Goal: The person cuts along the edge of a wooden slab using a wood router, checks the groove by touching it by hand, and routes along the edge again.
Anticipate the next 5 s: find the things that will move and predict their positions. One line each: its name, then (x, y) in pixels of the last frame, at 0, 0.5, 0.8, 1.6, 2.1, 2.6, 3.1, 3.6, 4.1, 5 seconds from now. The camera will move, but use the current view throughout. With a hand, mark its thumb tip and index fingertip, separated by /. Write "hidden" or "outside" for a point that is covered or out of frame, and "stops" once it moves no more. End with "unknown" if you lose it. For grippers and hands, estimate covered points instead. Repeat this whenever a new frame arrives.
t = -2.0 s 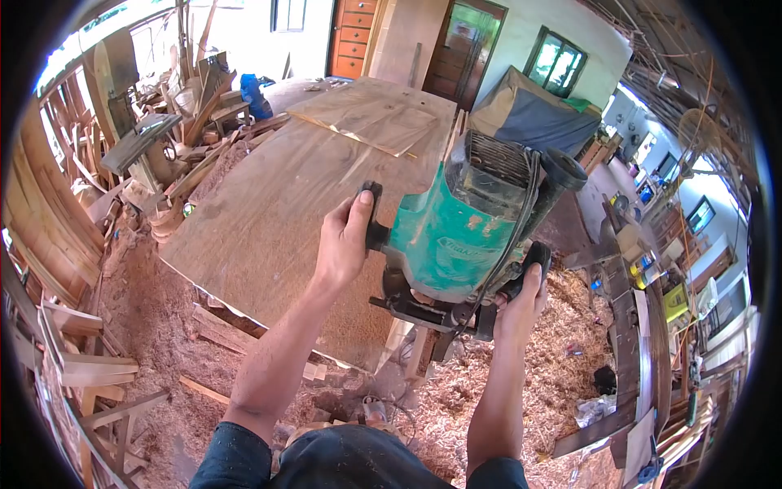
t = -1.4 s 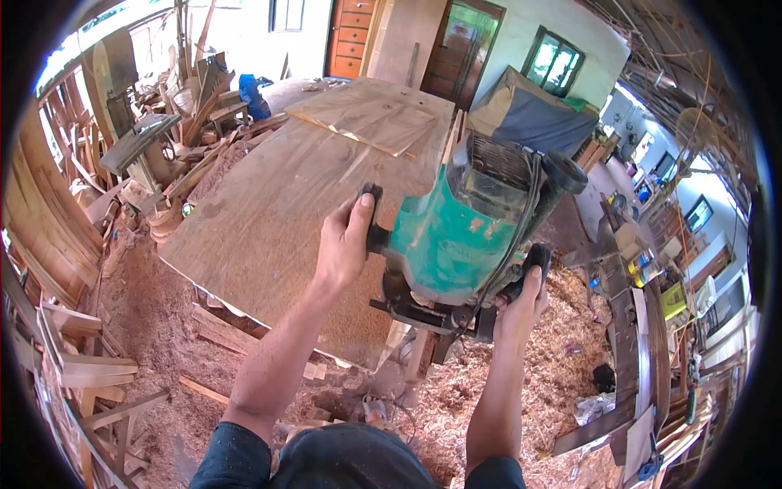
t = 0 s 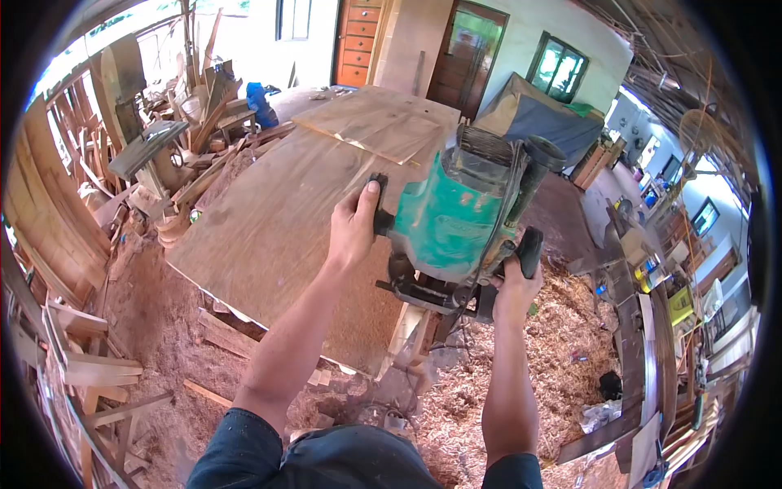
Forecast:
green wood router: (455, 224) (455, 211) (455, 201) (451, 198) (455, 184) (457, 175) (458, 168) (459, 161) (461, 158) (463, 148)
left hand: (372, 183)/(380, 204) (377, 171)/(386, 188) (374, 168)/(387, 181) (414, 264)/(413, 258) (419, 245)/(419, 251) (426, 230)/(428, 238) (429, 221)/(430, 234) (433, 211)/(433, 221) (433, 206)/(434, 216) (438, 193)/(437, 202)
right hand: (509, 253)/(513, 248) (511, 238)/(514, 238) (510, 228)/(513, 226) (505, 228)/(513, 224) (505, 213)/(510, 211) (505, 201)/(509, 200) (505, 194)/(508, 195) (504, 186)/(507, 187) (504, 181)/(507, 181) (503, 170)/(506, 170)

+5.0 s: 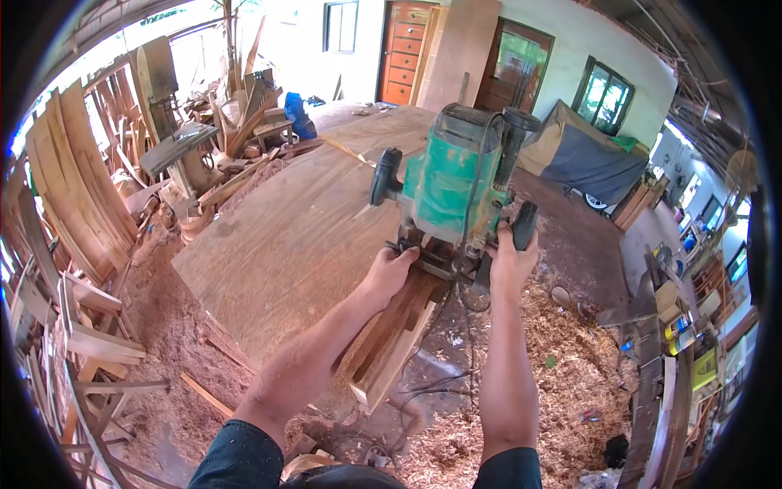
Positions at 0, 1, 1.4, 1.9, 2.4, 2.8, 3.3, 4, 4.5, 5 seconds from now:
green wood router: (455, 189) (460, 176) (462, 171) (464, 168) (465, 163) (469, 159) (473, 152) (478, 145) stops
left hand: (417, 246)/(419, 255) (425, 229)/(425, 242) (426, 223)/(427, 236) (430, 220)/(429, 232) (434, 212)/(436, 224) (439, 205)/(438, 217) (444, 198)/(443, 208) (452, 186)/(454, 195) stops
right hand: (504, 222)/(512, 221) (508, 205)/(514, 207) (507, 200)/(515, 200) (508, 196)/(515, 196) (509, 190)/(516, 191) (511, 185)/(516, 186) (514, 176)/(519, 175) (515, 168)/(519, 169) stops

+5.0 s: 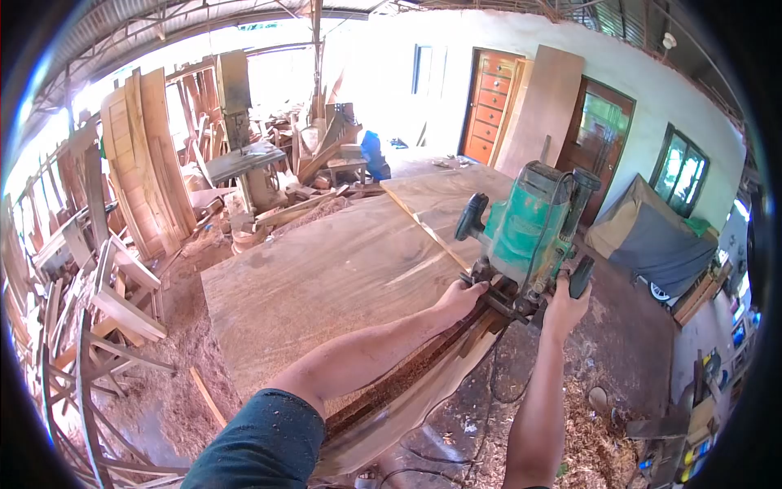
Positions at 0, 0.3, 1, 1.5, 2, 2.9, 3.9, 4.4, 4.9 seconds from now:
green wood router: (525, 237) (526, 234) (523, 216) (528, 216) (527, 216) (540, 220) (544, 219) (544, 217) (548, 213)
left hand: (486, 283)/(485, 293) (483, 279)/(479, 288) (467, 267)/(465, 271) (468, 262)/(468, 265) (469, 257)/(470, 261) (505, 261)/(506, 268) (512, 257)/(505, 269) (515, 255)/(506, 266) (523, 248)/(513, 261)
right hand: (563, 273)/(571, 272) (563, 274)/(572, 273) (572, 276)/(584, 277) (574, 276)/(584, 273) (571, 269)/(579, 271) (575, 253)/(580, 256) (576, 248)/(581, 251) (576, 244)/(581, 248) (578, 240)/(583, 243)

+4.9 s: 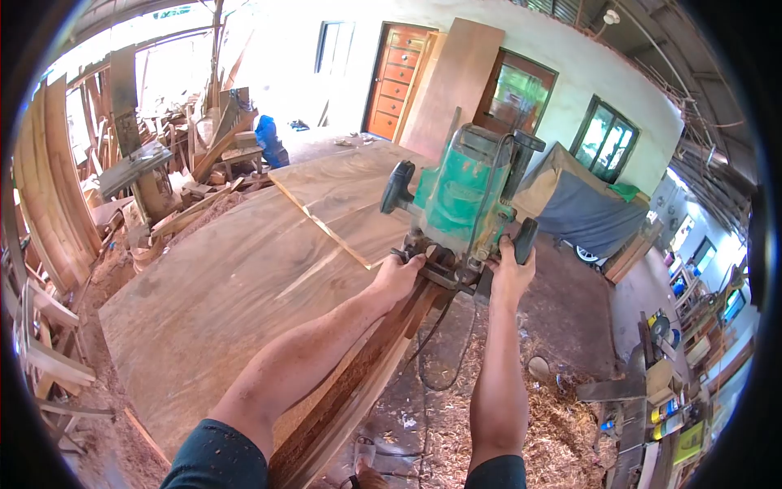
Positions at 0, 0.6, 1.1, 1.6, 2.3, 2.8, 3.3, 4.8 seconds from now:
green wood router: (459, 202) (462, 197) (466, 193) (471, 187) (474, 183) (473, 186) (474, 183) (483, 211)
left hand: (427, 252)/(416, 268) (428, 247)/(418, 261) (433, 242)/(422, 255) (436, 235)/(428, 248) (441, 227)/(435, 240) (441, 227)/(435, 241) (443, 228)/(437, 240) (434, 182)/(428, 182)
right hand: (506, 236)/(511, 239) (507, 231)/(512, 230) (508, 226)/(512, 228) (512, 219)/(515, 221) (513, 211)/(517, 213) (512, 213)/(516, 215) (512, 212)/(516, 214) (527, 246)/(534, 246)

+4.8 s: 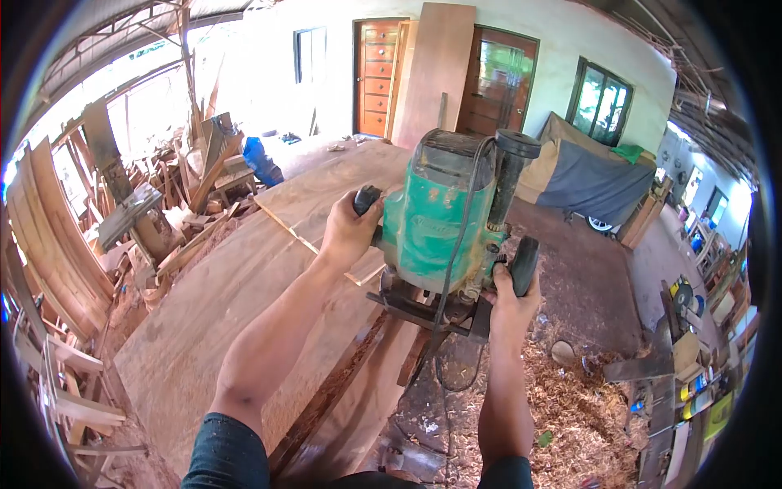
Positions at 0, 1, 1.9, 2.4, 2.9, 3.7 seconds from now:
left hand: (378, 203)/(376, 202) (379, 209)/(371, 205) (389, 363)/(377, 342) (349, 410)/(341, 389) (322, 454)/(314, 428) outside
right hand: (498, 264)/(511, 261) (505, 269)/(516, 243) (503, 263)/(530, 231) stops

